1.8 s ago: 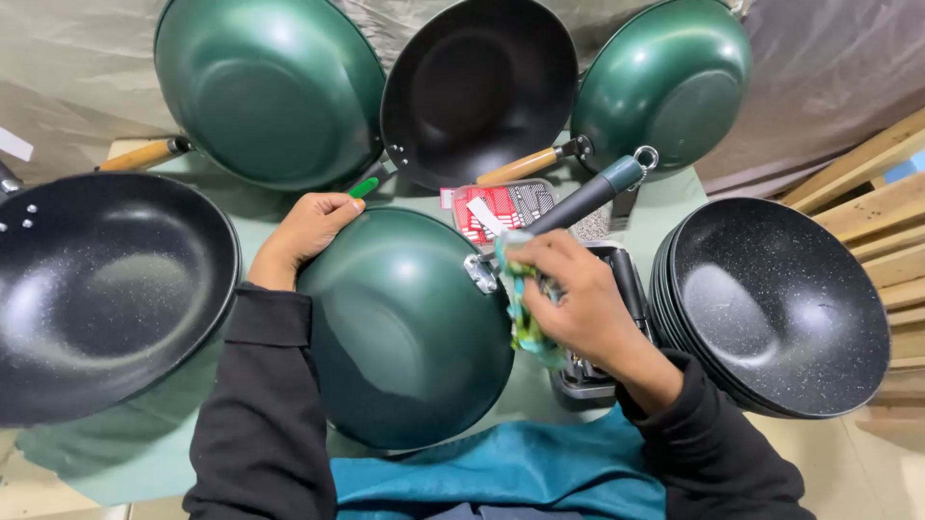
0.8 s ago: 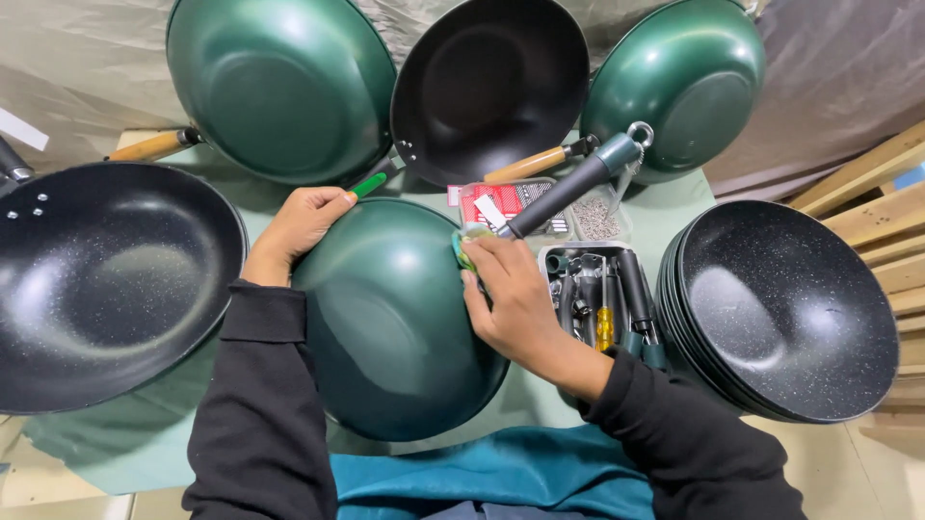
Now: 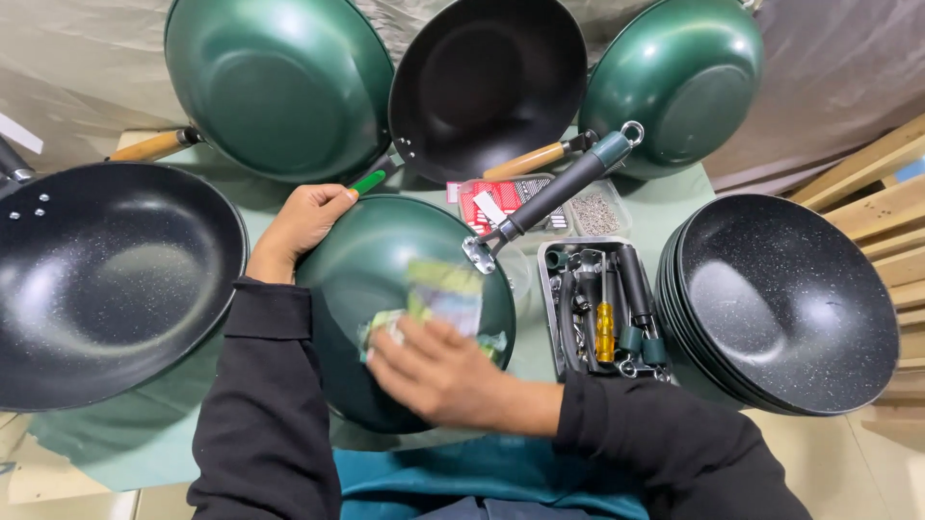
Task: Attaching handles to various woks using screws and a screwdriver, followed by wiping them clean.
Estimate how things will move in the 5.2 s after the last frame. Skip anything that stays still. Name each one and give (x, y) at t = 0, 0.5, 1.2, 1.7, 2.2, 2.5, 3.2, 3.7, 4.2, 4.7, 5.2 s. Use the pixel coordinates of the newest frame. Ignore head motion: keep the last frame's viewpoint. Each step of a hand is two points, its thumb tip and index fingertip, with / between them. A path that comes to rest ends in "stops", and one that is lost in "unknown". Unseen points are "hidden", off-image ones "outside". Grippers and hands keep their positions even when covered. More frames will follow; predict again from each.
green wok with speckled interior and grey handle: (402, 311) (410, 319) (423, 331) (427, 334) (404, 314) (392, 321) (417, 342) (398, 336) (391, 337) (397, 341) (402, 344)
green patterned cloth: (437, 311) (488, 218) (602, 225) (638, 255) (602, 247) (572, 247) (583, 193) (583, 278) (612, 277) (592, 291) (592, 291)
left hand: (356, 193)/(333, 217) (359, 201)/(359, 216) (383, 202)/(357, 235) (392, 230)/(377, 242) (396, 328)/(381, 315) (412, 375)/(404, 358) (523, 398)/(519, 389) (514, 373)/(508, 369) (520, 366)/(495, 357) (333, 285)/(326, 275) (290, 293)/(290, 290)
right hand: (391, 375)/(375, 357) (496, 228)/(492, 221) (628, 247)/(605, 202) (674, 262)/(663, 251) (621, 242)/(619, 236) (584, 237)/(590, 241) (612, 213)/(606, 181) (573, 270)/(601, 261) (543, 284)/(551, 263) (495, 352)/(501, 337) (496, 356)/(499, 335)

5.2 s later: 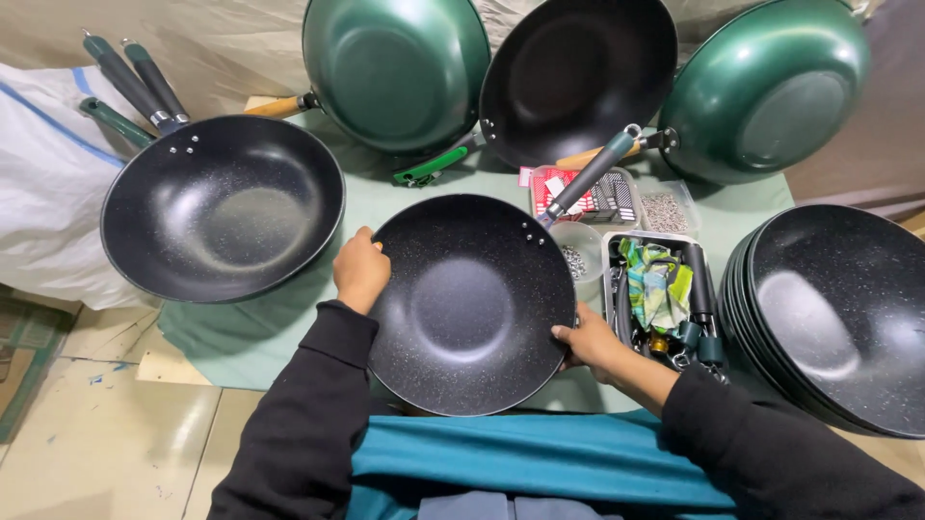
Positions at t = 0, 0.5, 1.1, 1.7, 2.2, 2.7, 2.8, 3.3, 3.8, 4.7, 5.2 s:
green wok with speckled interior and grey handle: (465, 305) (478, 293) (459, 277) (322, 245) (206, 198) (217, 211) stops
left hand: (373, 246)/(373, 244) (363, 250)/(368, 258) (323, 308)/(334, 328) (204, 342)/(213, 389) (107, 298)/(140, 328) (123, 289)/(155, 315) (125, 290)/(156, 313) (136, 292)/(165, 320) (137, 293)/(164, 323) (196, 298)/(222, 320) (298, 255)/(306, 279)
right hand: (552, 327)/(556, 310) (587, 289)/(590, 269) (576, 298)/(572, 304) (447, 205)/(467, 219) (319, 136)/(324, 133) (319, 155)/(324, 151) (315, 156)/(322, 152) (316, 159)/(323, 150) (316, 176)/(330, 168) (323, 228)/(329, 201) (323, 254)/(315, 232)

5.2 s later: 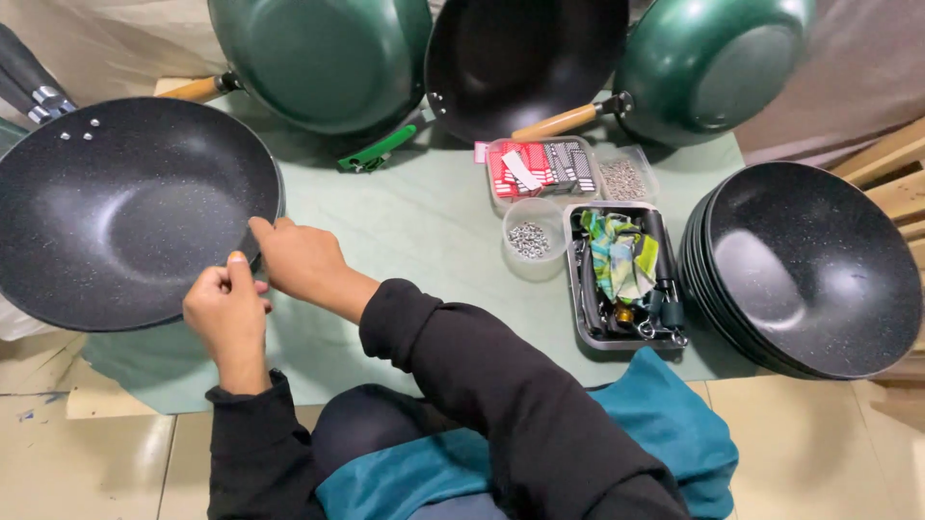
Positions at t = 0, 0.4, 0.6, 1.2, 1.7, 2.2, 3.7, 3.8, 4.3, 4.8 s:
green patterned cloth: (620, 257) (620, 257) (620, 257) (620, 257) (605, 246) (587, 286) (572, 303) stops
left hand: (242, 257)/(255, 282) (397, 181)/(392, 202) (474, 194)/(464, 215) (556, 256)/(542, 261) (593, 284)/(587, 253) (583, 295)/(577, 266) (773, 290)/(729, 297) (771, 286)/(727, 294) (752, 281)/(722, 289) (745, 269)/(719, 280)
right hand: (271, 252)/(260, 228) (416, 215)/(412, 208) (485, 225)/(480, 218) (582, 255)/(583, 249) (627, 259)/(619, 240) (584, 282)/(581, 262) (801, 330)/(806, 333) (800, 334)/(803, 337) (771, 307)/(761, 330) (753, 306)/(746, 315)

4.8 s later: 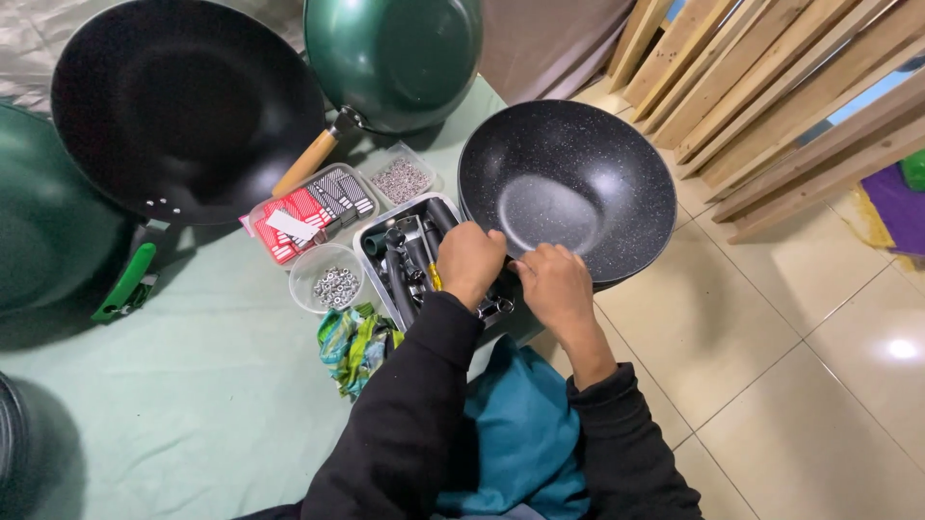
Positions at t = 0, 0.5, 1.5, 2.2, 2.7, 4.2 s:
black speckled wok without handle: (568, 192) (566, 195) (564, 176) (590, 154) (578, 147) (505, 117)
left hand: (492, 232)/(483, 248) (504, 237)/(488, 250) (484, 232)/(489, 254) (499, 234)/(504, 256) (484, 225)/(489, 222) (428, 242)/(425, 233)
right hand: (517, 260)/(522, 267) (507, 259)/(517, 256) (527, 244)/(500, 268) (534, 254)/(521, 265) (528, 250)/(527, 262) (499, 244)/(522, 238)

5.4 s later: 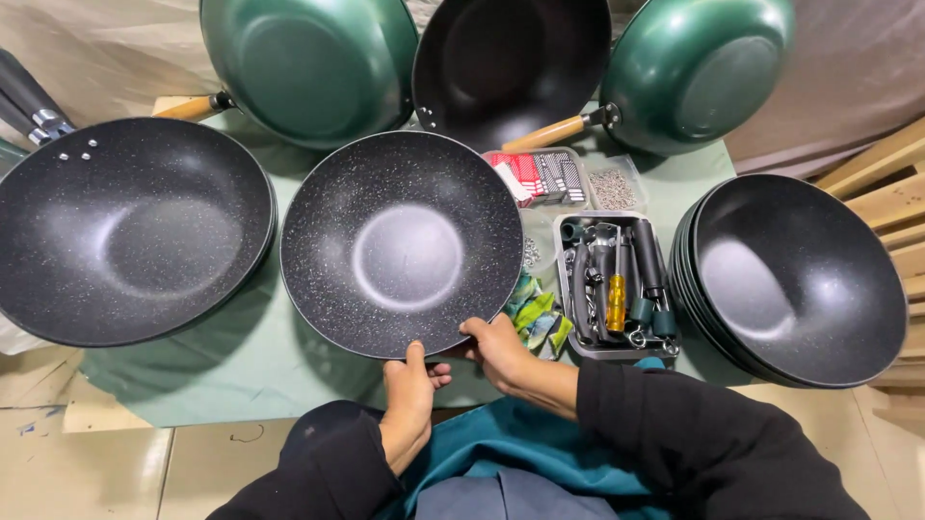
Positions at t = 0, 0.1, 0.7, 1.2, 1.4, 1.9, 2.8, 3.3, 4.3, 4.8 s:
black speckled wok without handle: (402, 244) (399, 249) (394, 263) (392, 266) (390, 267) (390, 263) stops
metal handle bracket: hidden hidden hidden hidden hidden hidden hidden (589, 304) (608, 260) (590, 218)
left hand: (416, 346)/(422, 348) (412, 347)/(416, 352) (396, 350)/(399, 368) (377, 355)/(326, 372) (377, 355)/(320, 374) (391, 338)/(320, 320) (539, 220)/(539, 178) (579, 303)/(576, 286) (569, 275)/(555, 288) (570, 225)/(576, 232)
right hand: (461, 328)/(468, 326) (458, 330)/(454, 317) (443, 338)/(439, 348) (425, 346)/(425, 355) (419, 349)/(423, 366) (416, 352)/(430, 381) (586, 234)/(577, 227) (595, 304)/(590, 300) (616, 257)/(610, 254) (612, 234)/(597, 225)

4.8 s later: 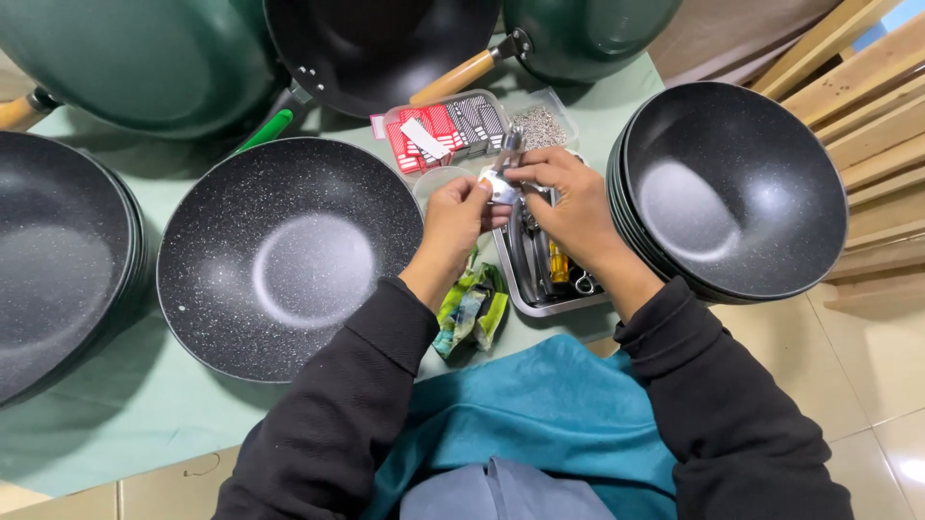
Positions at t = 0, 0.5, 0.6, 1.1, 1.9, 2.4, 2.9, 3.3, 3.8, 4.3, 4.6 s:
metal handle bracket: (503, 170) (493, 165) (491, 164) (484, 166) (470, 151) (475, 158) (485, 170) (478, 181) (477, 174) (461, 179) (451, 171)
left hand: (486, 181)/(496, 187) (468, 175)/(479, 180) (466, 174)/(475, 179) (464, 177)/(472, 182) (446, 168)/(454, 164) (455, 164)/(464, 155) (461, 178)/(471, 162) (460, 188)/(477, 164) (476, 182)/(491, 174) (454, 173)/(463, 176) (439, 160)/(451, 169)
right hand: (528, 185)/(507, 178) (566, 140)/(549, 127) (577, 132)/(563, 113) (570, 123)/(554, 108) (489, 154)/(493, 143) (508, 134)/(505, 121) (519, 129)/(511, 125) (496, 144)/(502, 133) (485, 148)/(484, 148) (495, 142)/(491, 143) (492, 144)/(482, 146)

